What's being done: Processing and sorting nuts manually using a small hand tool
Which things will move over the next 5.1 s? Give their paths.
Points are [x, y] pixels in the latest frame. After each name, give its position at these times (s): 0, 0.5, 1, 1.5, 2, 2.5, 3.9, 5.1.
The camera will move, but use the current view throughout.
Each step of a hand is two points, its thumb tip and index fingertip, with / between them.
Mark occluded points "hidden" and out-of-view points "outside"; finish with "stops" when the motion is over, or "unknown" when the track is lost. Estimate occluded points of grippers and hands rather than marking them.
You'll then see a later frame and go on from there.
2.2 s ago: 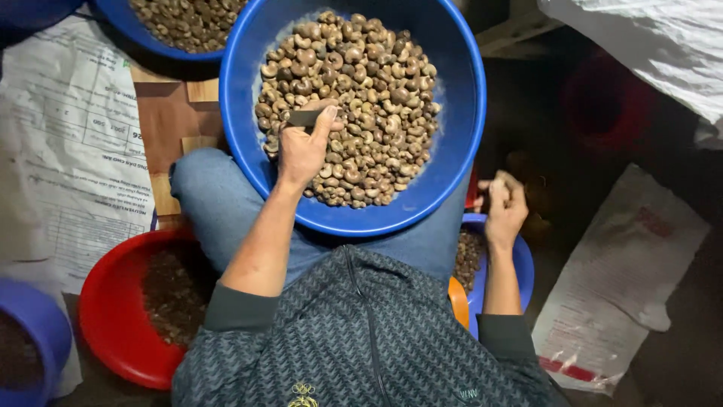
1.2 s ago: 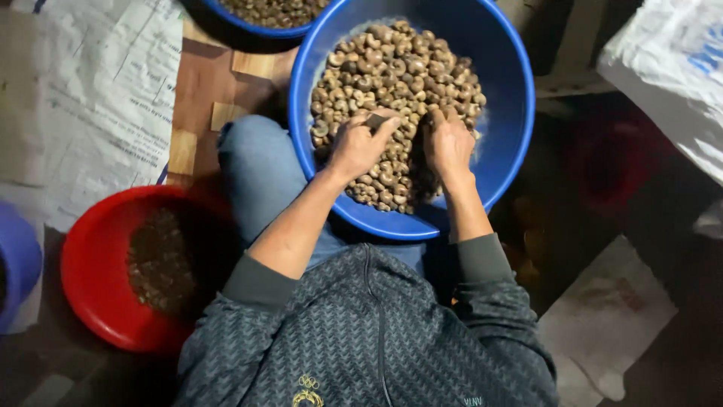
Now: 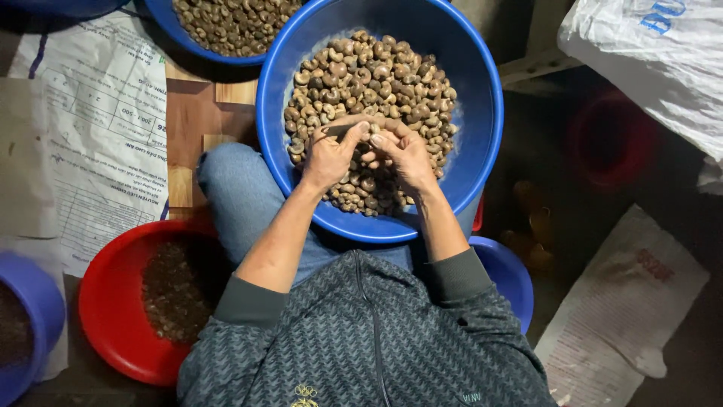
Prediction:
brown cashew nut: [374, 130] [375, 134] [471, 160] hidden hidden hidden hidden hidden
right hand: [374, 137]/[376, 121] [375, 138]/[376, 117] [463, 159]/[474, 144] [504, 247]/[516, 245] [409, 147]/[419, 132] [387, 135]/[388, 120] [381, 137]/[382, 116] [371, 142]/[376, 119]

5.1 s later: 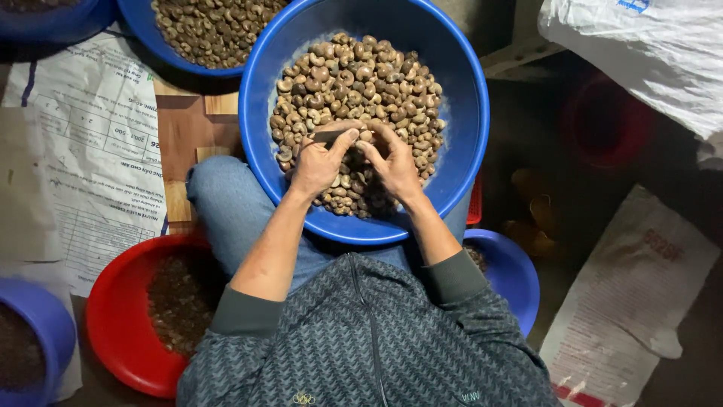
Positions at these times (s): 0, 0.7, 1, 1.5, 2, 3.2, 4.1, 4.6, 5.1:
small dark flat blade: [329, 137] [330, 139] [326, 139] [325, 138] [325, 140] [323, 135] [388, 133] hidden hidden
left hand: [361, 132]/[365, 127] [360, 134]/[365, 126] [361, 134]/[365, 128] [359, 133]/[363, 128] [360, 133]/[363, 128] [349, 129]/[353, 126] [403, 140]/[414, 125] [455, 140]/[466, 131] [443, 126]/[453, 120]
right hand: [361, 145]/[365, 122] [362, 142]/[356, 123] [365, 139]/[361, 120] [368, 135]/[366, 115] [372, 142]/[375, 126] [428, 145]/[430, 136] [438, 167]/[447, 140] unknown

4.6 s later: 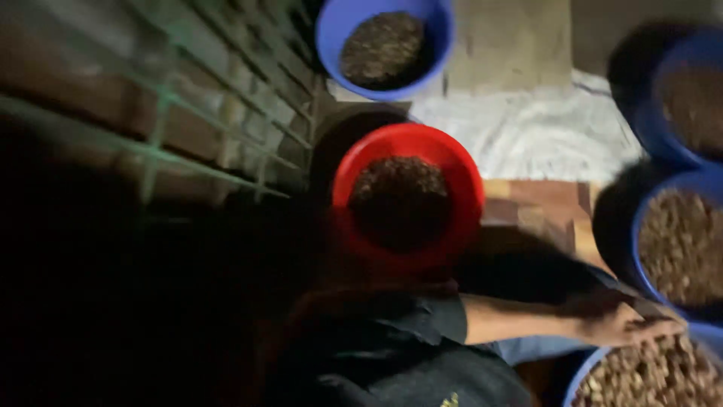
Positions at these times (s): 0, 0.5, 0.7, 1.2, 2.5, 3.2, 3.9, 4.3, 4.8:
small dark flat blade: hidden hidden hidden [457, 202] [429, 198] [431, 201] [439, 203] stops
left hand: [588, 249]/[600, 242] [577, 232]/[587, 229] [582, 235]/[591, 232] [488, 207]/[485, 204] [457, 202]/[457, 199] [461, 202]/[464, 199] [470, 207]/[470, 206] [470, 204]/[471, 201] [467, 199]/[471, 196]

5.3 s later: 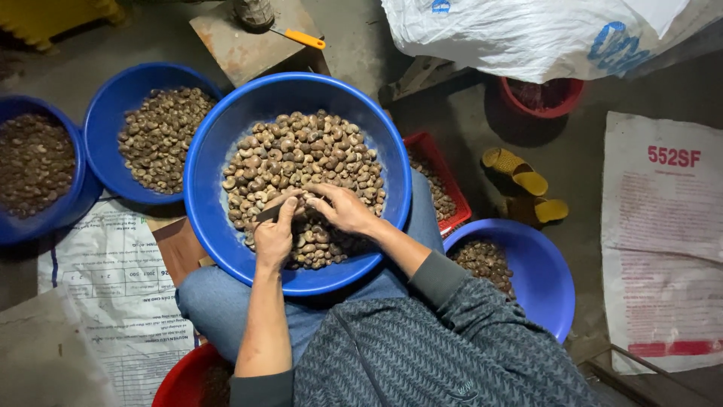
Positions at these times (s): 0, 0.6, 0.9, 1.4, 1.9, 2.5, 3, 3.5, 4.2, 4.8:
right hand: [313, 202]/[305, 189] [311, 204]/[307, 187] [315, 205]/[310, 190] [314, 206]/[310, 194] [456, 194]/[455, 187] [424, 182]/[419, 172] [321, 191]/[318, 182] [308, 182]/[306, 178] [305, 201]/[302, 181] [305, 205]/[300, 185]

